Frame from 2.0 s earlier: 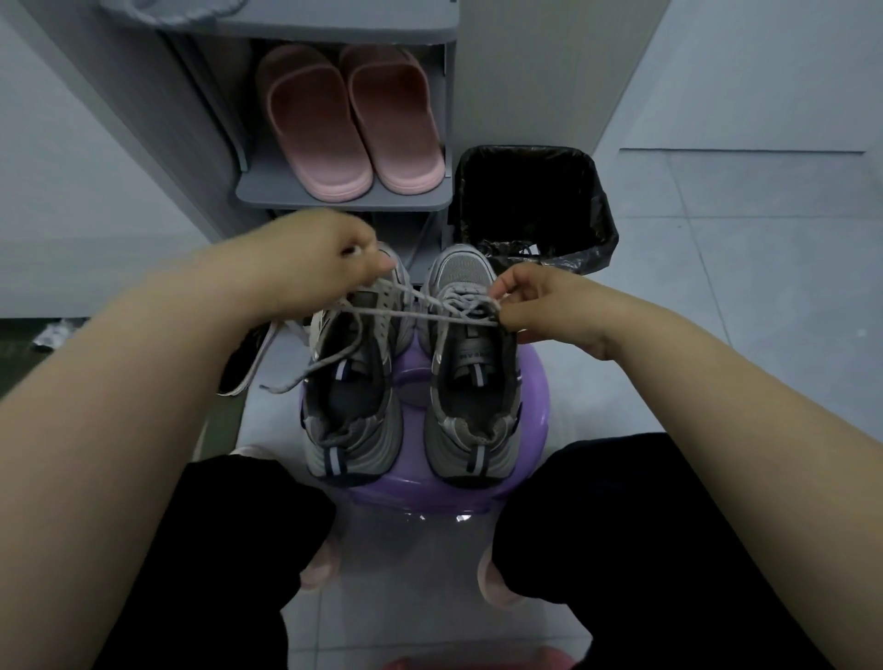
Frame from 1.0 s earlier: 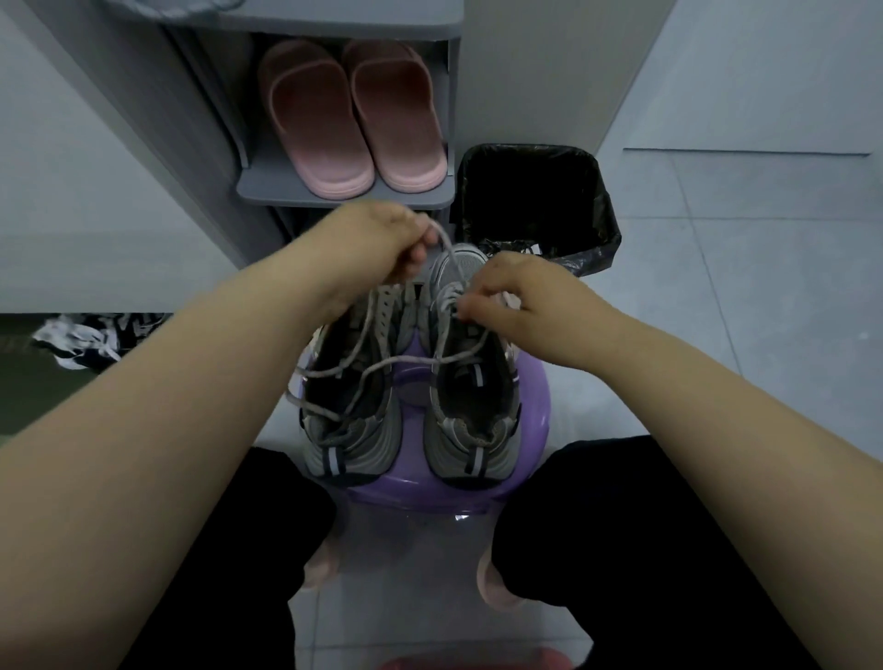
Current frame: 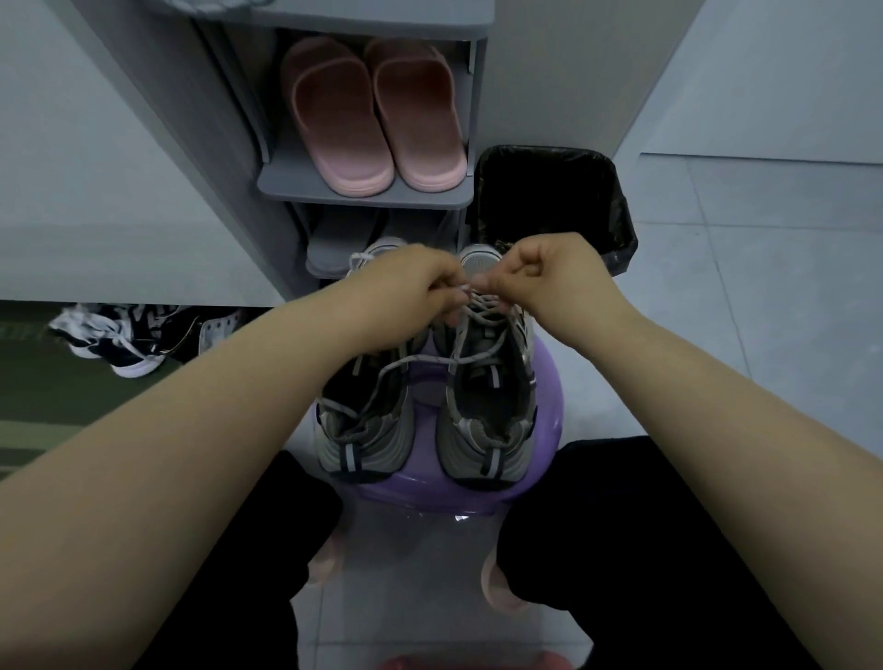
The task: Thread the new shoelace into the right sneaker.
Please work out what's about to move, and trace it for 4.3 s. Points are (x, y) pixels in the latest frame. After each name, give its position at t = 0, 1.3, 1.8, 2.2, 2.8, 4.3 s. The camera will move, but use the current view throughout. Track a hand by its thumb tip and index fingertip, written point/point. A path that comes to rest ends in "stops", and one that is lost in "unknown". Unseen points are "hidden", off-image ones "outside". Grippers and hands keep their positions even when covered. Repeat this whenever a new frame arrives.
gray shoelace: (472, 307) (468, 318) (468, 307) (486, 304) (488, 295) (474, 312)
left hand: (467, 287)/(463, 296) (458, 312)/(453, 314) (465, 298)/(458, 285) (466, 322)/(466, 290) (463, 317)/(437, 305) (467, 318)/(458, 306)
right hand: (471, 273)/(492, 292) (480, 313)/(464, 324) (465, 316)/(464, 319) (536, 226)/(541, 232) (580, 190)/(572, 201) (486, 301)/(491, 301)

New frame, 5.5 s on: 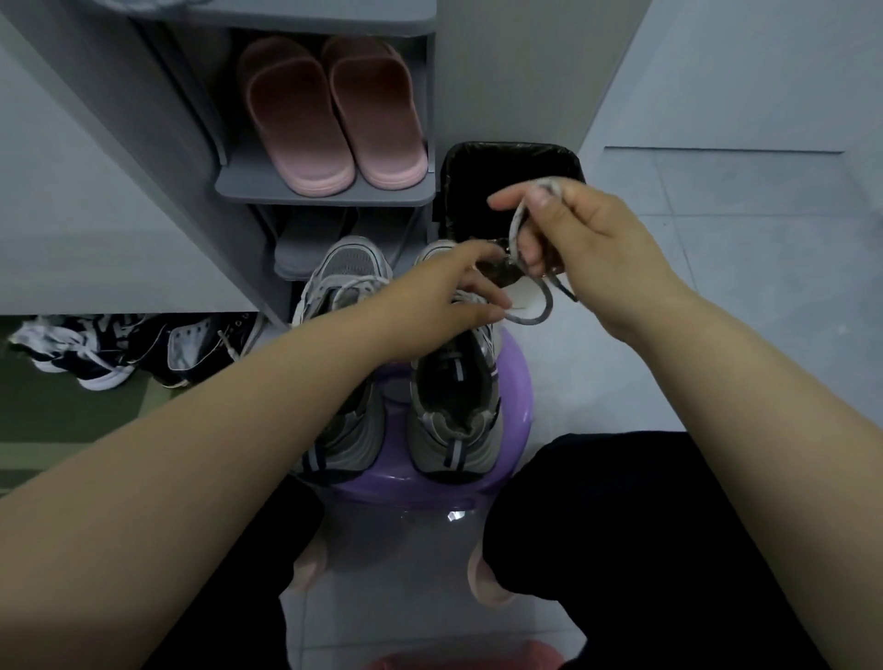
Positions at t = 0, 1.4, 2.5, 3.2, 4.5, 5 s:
gray shoelace: (521, 263) (484, 277) (464, 293) (429, 305) (412, 320) (422, 296)
left hand: (503, 315)/(507, 257) (493, 337)/(460, 339) (410, 236)/(403, 252) (376, 258)/(391, 295) (442, 236)/(468, 221) (370, 226)/(398, 230)
right hand: (531, 187)/(492, 205) (489, 316)/(484, 316) (466, 356)/(481, 323) (466, 342)/(477, 294) (405, 302)/(400, 290) (464, 289)/(438, 303)

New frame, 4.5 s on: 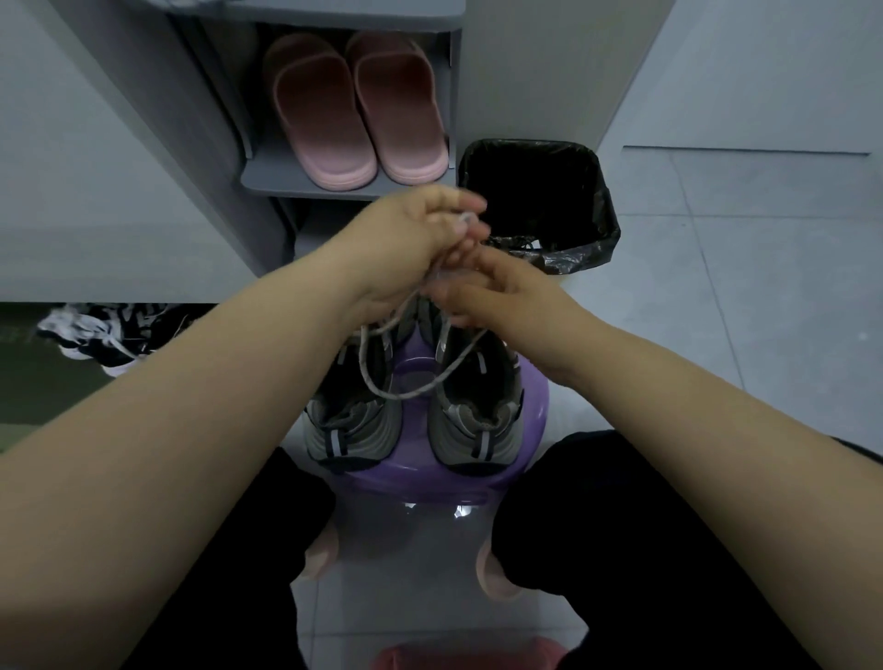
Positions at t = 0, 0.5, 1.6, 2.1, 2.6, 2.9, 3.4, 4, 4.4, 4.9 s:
gray shoelace: (435, 311) (444, 288) (449, 315) (452, 315) (454, 308) (467, 300) (454, 306) (459, 302) (464, 303) (470, 311)
gray sneaker: (475, 373) (475, 373) (473, 365) (473, 366) (473, 367) (468, 362) (463, 361) (456, 361) stops
left hand: (466, 229)/(492, 215) (394, 219)/(421, 223) (433, 307)/(428, 310) (444, 316)/(439, 317) (464, 324)/(443, 256) (459, 324)/(451, 266) (451, 324)/(434, 293) (461, 317)/(460, 270) (459, 325)/(463, 291) (460, 324)/(458, 285)
right hand: (429, 293)/(423, 282) (486, 282)/(460, 296) (452, 323)/(464, 329) (450, 325)/(458, 328) (455, 315)/(455, 324) (508, 252)/(509, 258) (459, 314)/(454, 298) (463, 259)/(461, 274) (475, 285)/(493, 285) (508, 323)/(519, 331)

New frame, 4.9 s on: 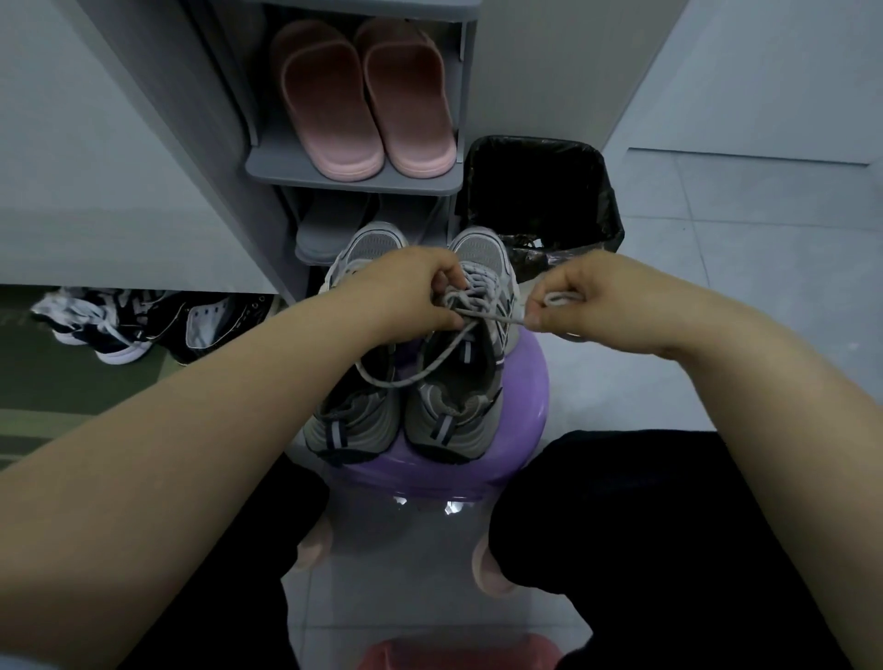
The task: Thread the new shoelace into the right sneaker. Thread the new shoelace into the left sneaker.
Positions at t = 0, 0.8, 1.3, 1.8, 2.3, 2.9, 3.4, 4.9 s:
gray shoelace: (477, 307) (479, 327) (466, 289) (467, 306) (458, 274) (459, 326) (462, 295) (432, 339)
gray shoelace: hidden outside outside outside outside outside outside (355, 300)
gray sneaker: (461, 354) (455, 372) (466, 351) (456, 360) (451, 343) (457, 343) (460, 338) (454, 356)
left hand: (465, 320)/(464, 281) (492, 270)/(496, 281) (460, 355)/(466, 351) (439, 372)/(444, 293) (426, 358)/(431, 349) (423, 347)/(434, 343) (458, 365)/(468, 362) (352, 144)/(405, 158)
right hand: (514, 320)/(526, 328) (485, 270)/(477, 277) (496, 284)/(493, 284) (471, 384)/(454, 348) (457, 344)/(435, 291) (467, 362)/(472, 362) (488, 333)/(484, 325) (396, 277)/(401, 232)

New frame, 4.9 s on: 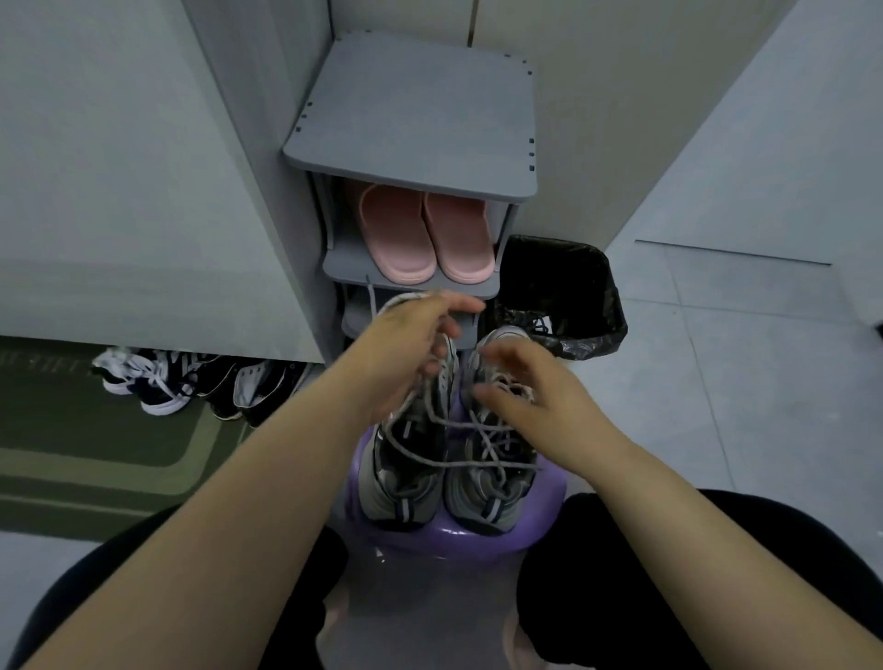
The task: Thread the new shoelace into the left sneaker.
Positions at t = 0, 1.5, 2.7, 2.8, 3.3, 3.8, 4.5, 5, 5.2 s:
gray shoelace: (421, 394) (447, 333) (434, 329) stops
left hand: (447, 295)/(486, 308) (404, 333)/(404, 329) (401, 347)/(407, 350) (403, 346)/(409, 348) (404, 356)/(400, 349) (425, 370)/(403, 365) (404, 364)/(406, 345) (402, 363)/(414, 354) (400, 357)/(407, 346)
right hand: (471, 391)/(476, 357) (481, 312)/(465, 301) (455, 355)/(449, 355) (457, 352)/(449, 353) (449, 360)/(448, 356) (431, 376)/(450, 371) (441, 370)/(442, 338) (441, 352)/(431, 349) (429, 349)/(419, 335)

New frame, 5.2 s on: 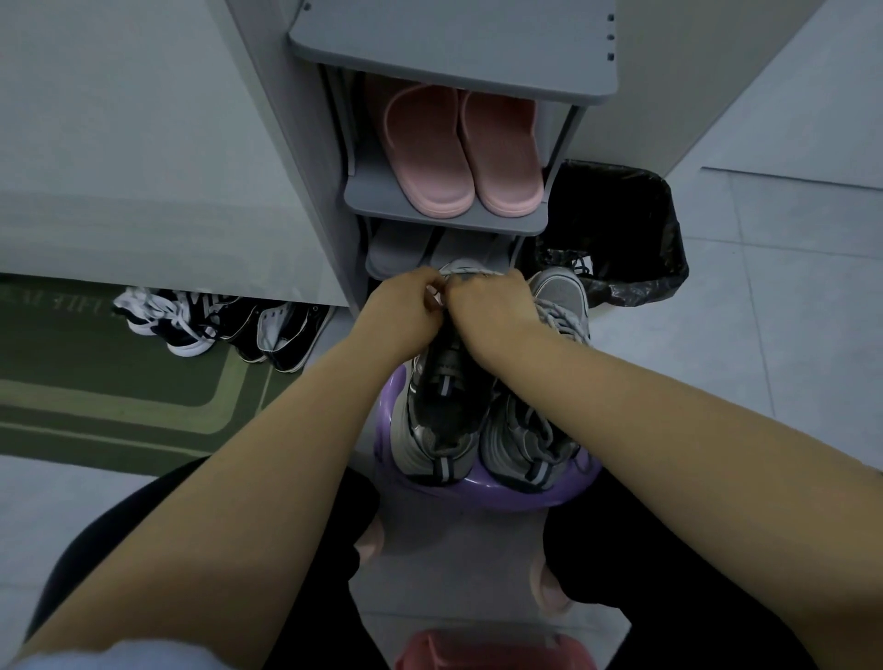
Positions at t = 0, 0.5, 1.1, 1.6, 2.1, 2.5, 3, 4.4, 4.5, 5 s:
gray shoelace: (464, 272) (464, 272) (460, 270) (461, 273) (489, 277) (461, 294) (489, 304) (432, 307) (434, 308) (453, 272)
left hand: (434, 304)/(442, 290) (431, 306)/(439, 292) (434, 314)/(449, 301) (433, 315)/(455, 305) (433, 312)/(451, 302) (443, 314)/(463, 307) (481, 290)/(482, 280) (398, 253)/(406, 267) (389, 273)/(409, 286) (455, 319)/(428, 330)
right hand: (467, 294)/(455, 278) (495, 326)/(485, 306) (477, 308)/(471, 304) (458, 309)/(459, 312) (471, 298)/(465, 299) (483, 299)/(479, 293) (485, 276)/(481, 276) (461, 308)/(474, 274) (462, 308)/(485, 284) (446, 250)/(470, 252)

